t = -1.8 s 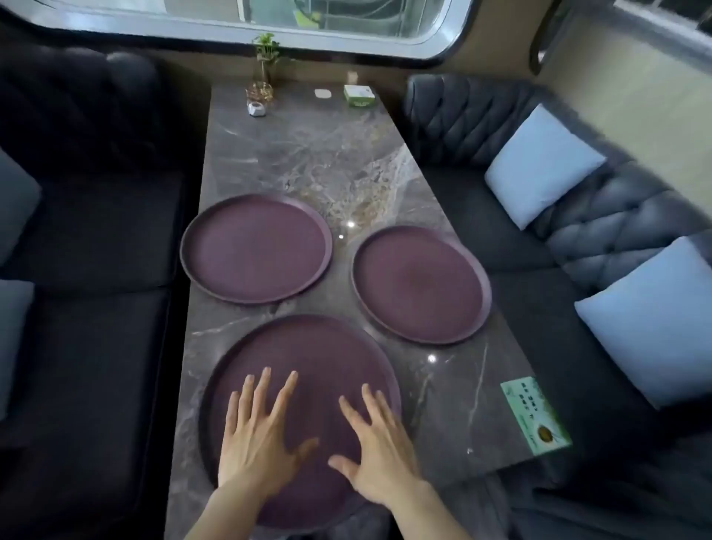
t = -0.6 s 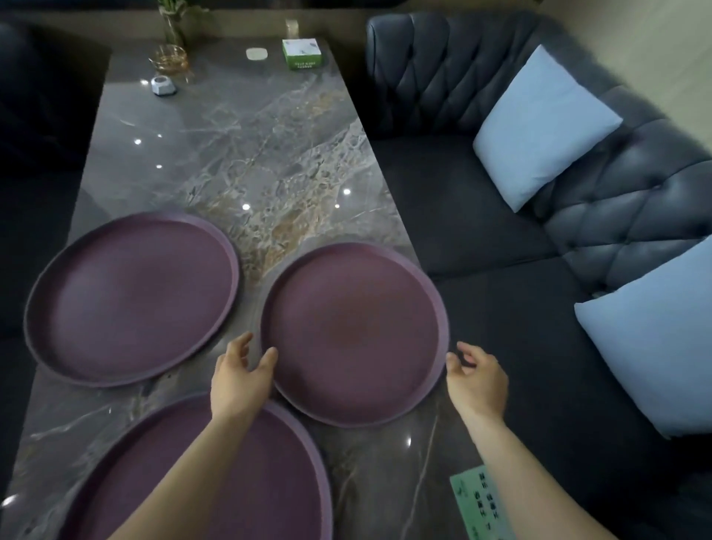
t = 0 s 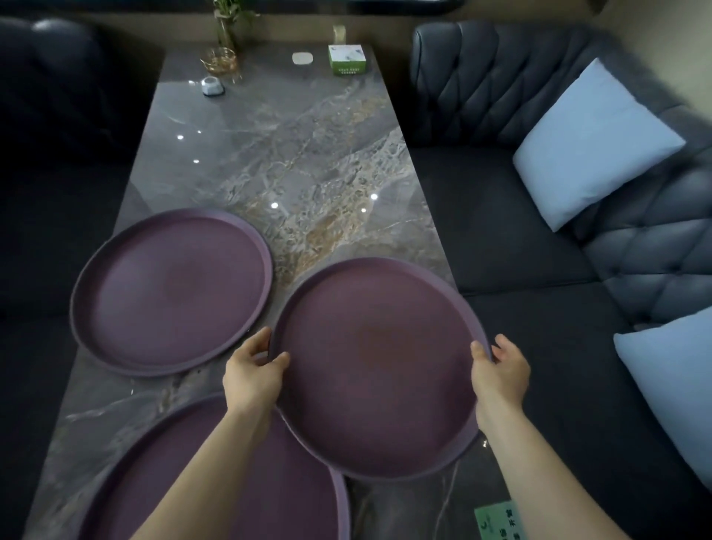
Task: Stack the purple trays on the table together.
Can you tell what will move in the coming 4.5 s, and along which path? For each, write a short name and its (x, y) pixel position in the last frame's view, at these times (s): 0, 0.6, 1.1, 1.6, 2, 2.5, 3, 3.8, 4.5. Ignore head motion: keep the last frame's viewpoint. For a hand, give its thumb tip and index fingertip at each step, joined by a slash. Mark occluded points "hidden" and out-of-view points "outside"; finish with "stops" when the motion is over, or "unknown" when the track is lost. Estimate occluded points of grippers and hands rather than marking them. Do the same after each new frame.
round purple tray: (380, 366) (252, 516) (238, 532) (254, 522) (262, 515) (266, 487) stops
round purple tray: (171, 292) (171, 292) (171, 292) (171, 292) (171, 292) (171, 292) (171, 292) (182, 324) (203, 512)
left hand: (286, 355)/(267, 330) (101, 520)/(92, 489) outside/(62, 525) outside/(67, 519) outside/(69, 513) (60, 463)/(56, 436) (61, 328)/(54, 338) (72, 371)/(53, 338) outside/(41, 509)
right hand: (477, 344)/(500, 335) (357, 527)/(371, 512) outside/(359, 517) outside/(355, 509) outside/(353, 506) (255, 463)/(279, 430) (228, 295)/(256, 285) (281, 297)/(289, 299) (328, 518)/(336, 517)

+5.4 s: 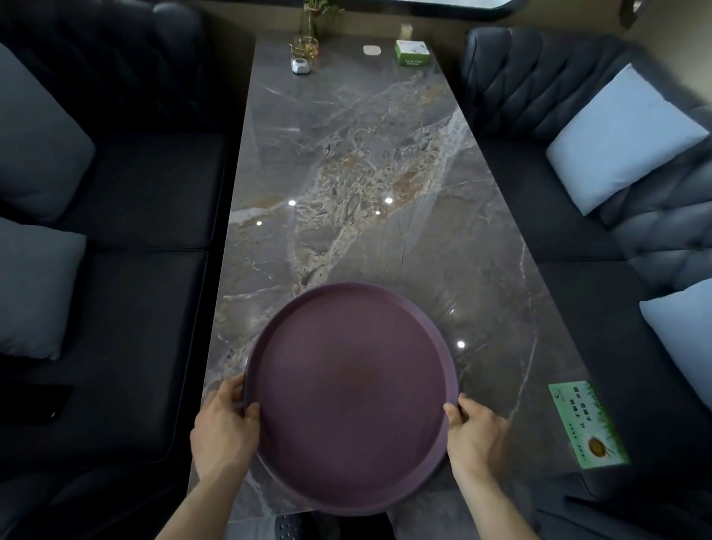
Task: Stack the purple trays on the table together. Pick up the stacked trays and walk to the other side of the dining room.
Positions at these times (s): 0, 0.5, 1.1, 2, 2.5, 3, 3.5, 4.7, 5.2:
round purple tray: hidden hidden hidden hidden (278, 88) (485, 58) hidden hidden hidden
round purple tray: (352, 396) (351, 396) (353, 401) (296, 298) outside outside outside hidden hidden
round purple tray: hidden hidden hidden hidden (217, 16) outside hidden hidden hidden
left hand: (256, 405)/(249, 375) (256, 405)/(247, 377) (258, 409)/(243, 381) (215, 282)/(132, 226) outside outside outside unknown
right hand: (450, 405)/(456, 400) (453, 408)/(454, 420) (451, 411)/(455, 413) (390, 249)/(434, 241) outside outside unknown

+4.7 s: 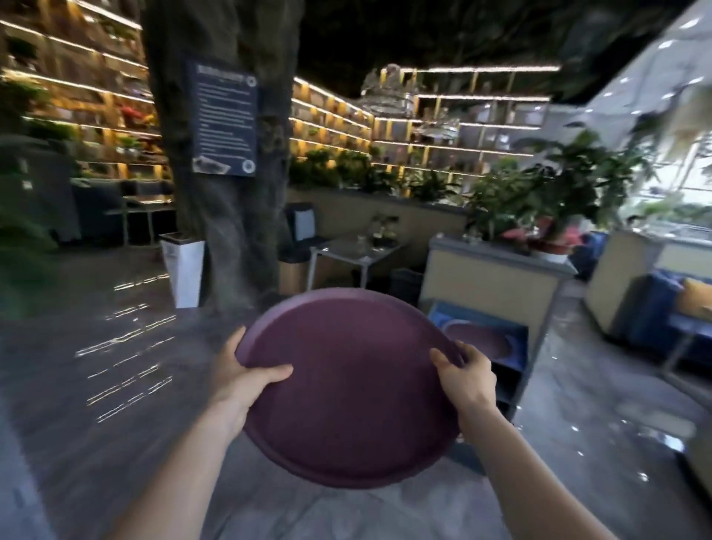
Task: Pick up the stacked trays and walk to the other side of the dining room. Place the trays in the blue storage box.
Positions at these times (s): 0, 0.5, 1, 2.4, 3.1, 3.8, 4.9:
round purple tray: (350, 386) (497, 377) (497, 347) (481, 325) (478, 335) stops
left hand: (296, 373)/(249, 330) (454, 352)/(416, 314) (467, 326)/(439, 301) (462, 319)/(439, 314) (461, 327)/(444, 322) (460, 330)/(444, 325) (459, 331)/(445, 316)
right hand: (432, 348)/(451, 342) (580, 363)/(598, 364) (554, 342)/(575, 345) (514, 328)/(519, 328) (506, 342)/(515, 342) stops

